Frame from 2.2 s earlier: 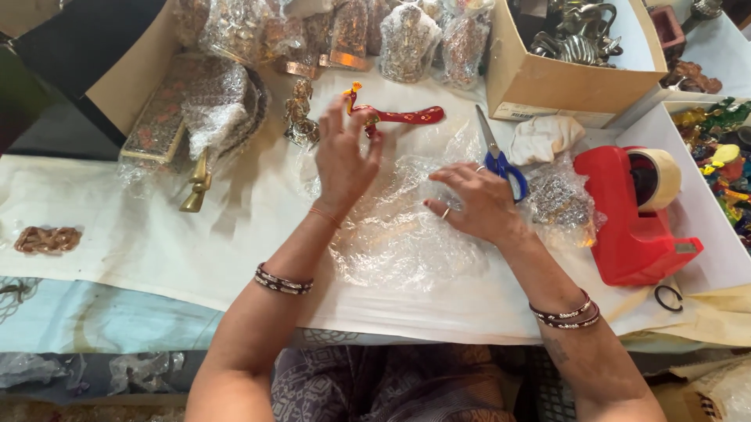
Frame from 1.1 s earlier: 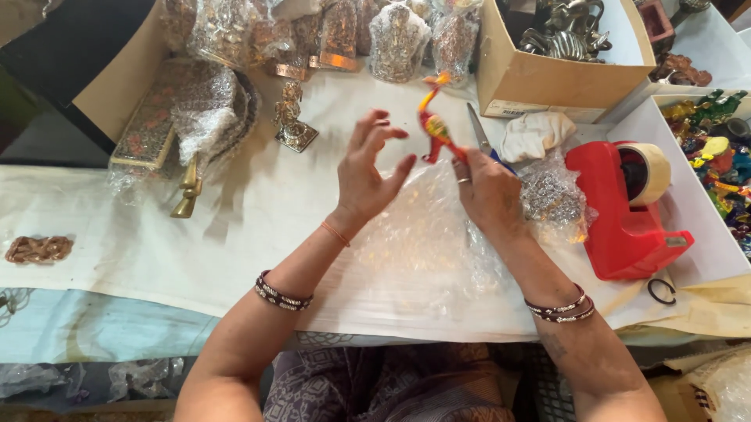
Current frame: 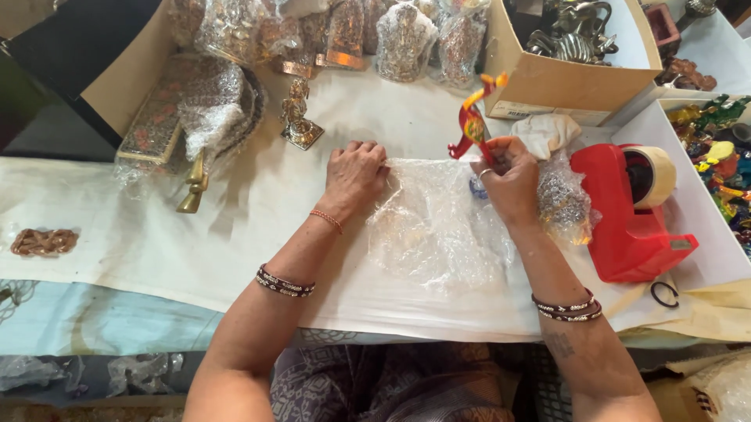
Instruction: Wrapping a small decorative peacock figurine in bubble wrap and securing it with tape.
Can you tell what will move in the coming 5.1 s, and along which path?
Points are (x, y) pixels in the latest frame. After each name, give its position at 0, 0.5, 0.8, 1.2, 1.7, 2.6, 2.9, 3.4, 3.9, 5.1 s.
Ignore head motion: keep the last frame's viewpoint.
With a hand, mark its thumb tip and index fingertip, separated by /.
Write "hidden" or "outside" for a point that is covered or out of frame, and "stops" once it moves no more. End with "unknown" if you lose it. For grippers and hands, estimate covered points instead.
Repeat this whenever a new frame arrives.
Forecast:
red and yellow peacock figurine: (476, 127) (595, 102) (564, 116) (502, 122) (450, 135) (440, 154) (440, 155) (420, 164) (421, 161) (394, 191)
clear bubble wrap sheet: (434, 223) (422, 206) (433, 215) (397, 175) (394, 164) (379, 172) (378, 173) (385, 173) (384, 176) (395, 180)
left hand: (386, 170)/(380, 164) (353, 158)/(347, 151) (409, 175)/(417, 167) (401, 163)/(369, 123) (406, 189)/(406, 171) (421, 182)/(424, 159) (341, 125)/(329, 121) (400, 197)/(362, 137) (402, 210)/(371, 139) (399, 206)/(399, 182)
right hand: (476, 161)/(486, 149) (549, 128)/(552, 124) (536, 138)/(541, 130) (498, 149)/(505, 143) (474, 161)/(474, 150) (463, 173)/(468, 164) (463, 173)/(465, 164) (445, 180)/(446, 168) (443, 179)/(446, 165) (452, 187)/(444, 179)

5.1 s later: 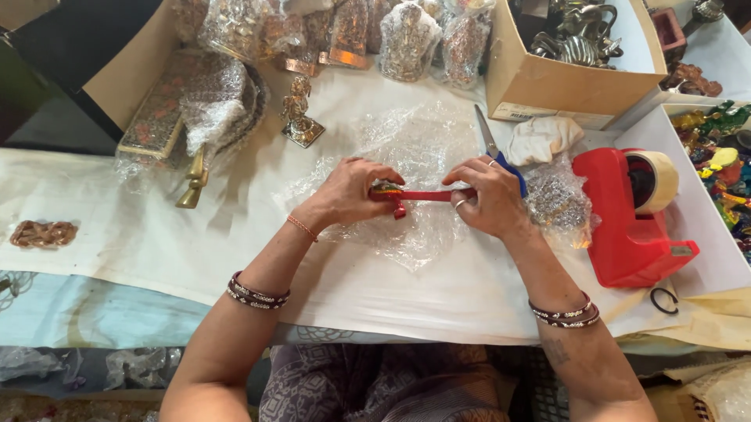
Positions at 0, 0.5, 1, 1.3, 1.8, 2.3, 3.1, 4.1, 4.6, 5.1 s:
clear bubble wrap sheet: (393, 185) (393, 185) (393, 185) (393, 185) (395, 182) (393, 170) (406, 166) (408, 167) (400, 163) (402, 167)
blue-handled scissors: (493, 152) (493, 152) (495, 151) (490, 155) (496, 169) stops
left hand: (402, 209)/(402, 184) (388, 211)/(392, 189) (385, 202)/(395, 187) (383, 201)/(396, 188) (392, 268)/(399, 229) (385, 232)/(385, 224) (374, 166)/(359, 166) (394, 213)/(406, 183) (383, 196)/(357, 135) (389, 209)/(393, 188)
right hand: (455, 191)/(447, 182) (450, 191)/(444, 178) (490, 186)/(481, 171) (492, 188)/(478, 179) (443, 199)/(439, 185) (427, 209)/(430, 190) (440, 193)/(442, 188) (424, 207)/(432, 180) (434, 206)/(416, 191) (434, 204)/(420, 192)

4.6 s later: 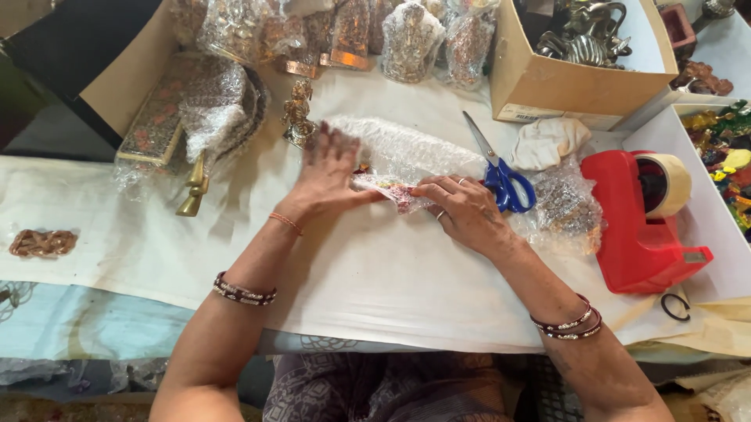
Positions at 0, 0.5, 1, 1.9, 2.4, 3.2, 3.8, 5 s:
clear bubble wrap sheet: (399, 164) (400, 169) (401, 171) (399, 185) (383, 187) (396, 184) (387, 187) (368, 176)
left hand: (382, 197)/(355, 136) (387, 210)/(391, 189) (380, 198)/(392, 181) (370, 175)/(371, 176) (340, 172)/(327, 167) (380, 201)/(383, 178) (356, 161)/(337, 184) (407, 198)/(418, 176)
right hand: (433, 207)/(415, 192) (433, 205)/(419, 193) (433, 198)/(424, 188) (439, 196)/(426, 184) (430, 206)/(428, 200) (443, 204)/(422, 187) (441, 202)/(433, 188) (428, 206)/(429, 182)

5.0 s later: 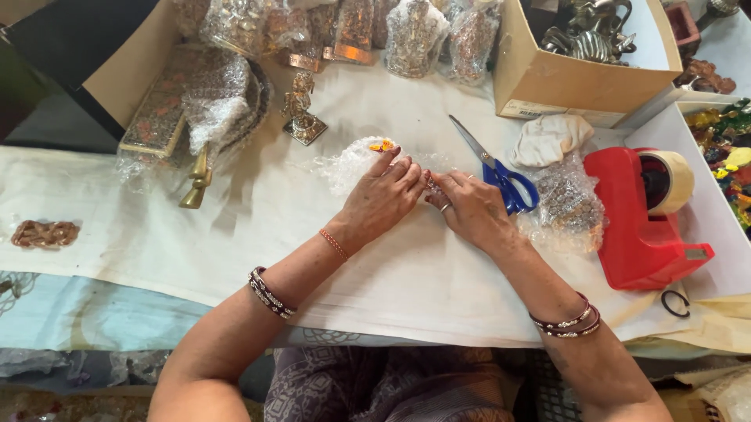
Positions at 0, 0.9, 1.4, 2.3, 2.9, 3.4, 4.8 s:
red and yellow peacock figurine: (405, 173) (406, 179) (407, 192) (427, 170) (443, 167) (452, 156) (451, 158)
clear bubble wrap sheet: (370, 168) (389, 174) (399, 188) (418, 167) (431, 159) (442, 152) (438, 152)
left hand: (409, 190)/(420, 168) (337, 148)/(343, 135) (400, 211)/(408, 169) (389, 173)/(393, 141) (401, 158)/(408, 126) (401, 155)/(391, 147) (397, 162)/(404, 159)
right hand: (430, 198)/(431, 174) (436, 192)/(434, 182) (442, 196)/(437, 186) (442, 180)/(442, 168) (458, 176)/(447, 196) (467, 163)/(449, 172) (468, 169)/(451, 184)

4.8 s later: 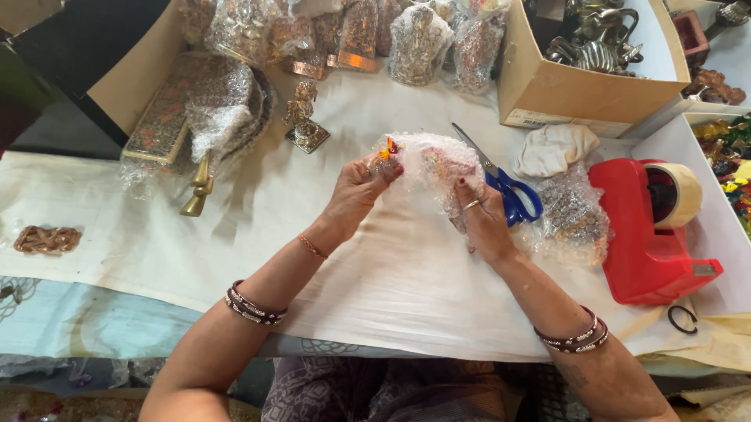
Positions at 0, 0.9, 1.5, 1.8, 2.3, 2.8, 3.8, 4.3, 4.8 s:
red and yellow peacock figurine: (447, 168) (437, 170) (426, 174) (408, 180) (401, 172) (389, 163) (394, 179) stops
clear bubble wrap sheet: (434, 162) (418, 165) (418, 166) (405, 173) (395, 167) (384, 157) (388, 172) (386, 177) (384, 178)
left hand: (393, 171)/(401, 169) (370, 154)/(366, 142) (380, 165)/(405, 156) (408, 180)/(416, 172) (387, 185)/(388, 161) (368, 169)/(372, 157) (378, 183)/(378, 173) (374, 193)/(381, 182) (375, 195)/(380, 184)
right hand: (463, 179)/(447, 194) (460, 182)/(448, 196) (449, 199)/(453, 179) (443, 207)/(429, 180) (427, 207)/(441, 168) (466, 165)/(482, 136) (432, 206)/(429, 182) (433, 205)/(429, 183) (401, 198)/(410, 159)

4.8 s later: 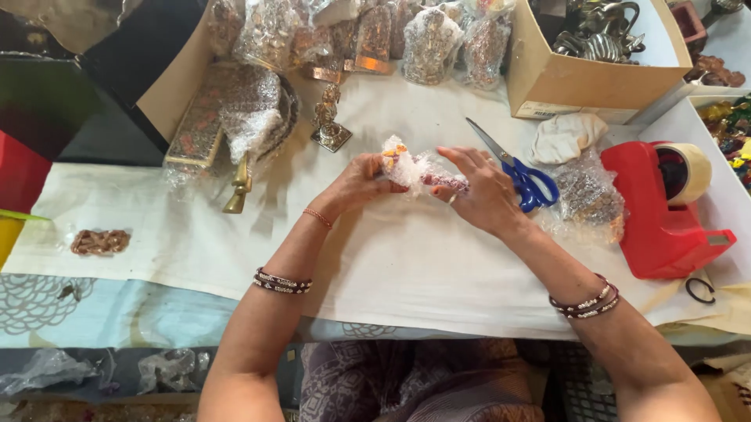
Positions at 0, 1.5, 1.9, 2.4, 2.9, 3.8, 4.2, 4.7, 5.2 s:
red and yellow peacock figurine: (420, 176) (416, 173) (407, 166) (409, 165) (408, 161) (389, 144) (383, 141) (376, 142) (388, 140)
clear bubble wrap sheet: (413, 171) (410, 170) (400, 159) (400, 157) (399, 153) (384, 141) (379, 139) (375, 142) (384, 138)
left hand: (403, 189)/(408, 178) (405, 185)/(408, 171) (399, 176)/(393, 160) (402, 175)/(393, 160) (400, 165)/(395, 158) (374, 139)/(374, 145) (364, 132)/(367, 138) (354, 124)/(363, 137) (373, 141)/(376, 135)
right hand: (432, 189)/(439, 151) (449, 140)/(475, 97) (422, 178)/(413, 152) (440, 173)/(426, 160) (435, 167)/(431, 163) (444, 162)/(435, 161) (438, 160)/(433, 140) (447, 159)/(437, 156) (444, 153)/(440, 143)

